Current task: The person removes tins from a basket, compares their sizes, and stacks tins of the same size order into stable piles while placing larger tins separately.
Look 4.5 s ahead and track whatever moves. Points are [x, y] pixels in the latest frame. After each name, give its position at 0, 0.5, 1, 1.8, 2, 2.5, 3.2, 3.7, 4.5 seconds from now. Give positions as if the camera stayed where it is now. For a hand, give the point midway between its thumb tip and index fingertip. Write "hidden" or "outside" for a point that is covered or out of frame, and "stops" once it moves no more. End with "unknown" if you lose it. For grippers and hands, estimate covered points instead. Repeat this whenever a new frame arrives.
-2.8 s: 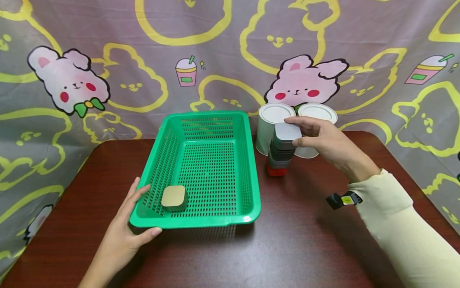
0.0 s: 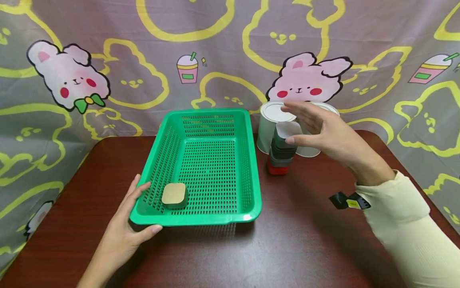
right hand: [283, 122] [247, 129] [209, 137] [167, 151] [165, 155] [163, 165] [167, 186] [169, 193] [173, 197]

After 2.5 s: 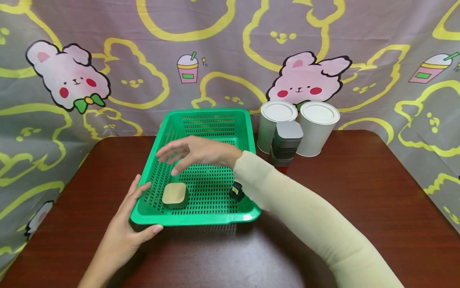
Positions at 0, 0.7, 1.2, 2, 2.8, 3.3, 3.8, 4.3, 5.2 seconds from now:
square gold tin: [175, 196] [175, 196] [174, 196] [175, 197] [175, 199] [175, 199] [172, 197] [173, 189] [181, 158]
right hand: [163, 165] [167, 186] [170, 193] [174, 197] [174, 199] [174, 200] [174, 198] [174, 191] [179, 157]

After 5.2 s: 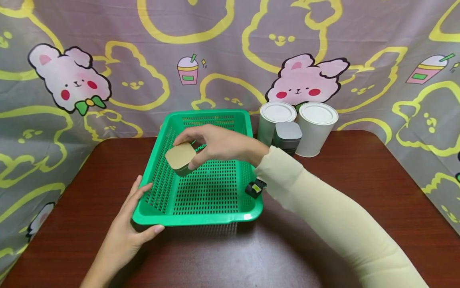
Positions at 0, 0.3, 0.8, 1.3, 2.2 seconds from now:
square gold tin: [182, 158] [199, 147] [240, 129] [276, 121] [291, 121]
right hand: [179, 158] [197, 145] [239, 127] [273, 118] [291, 117]

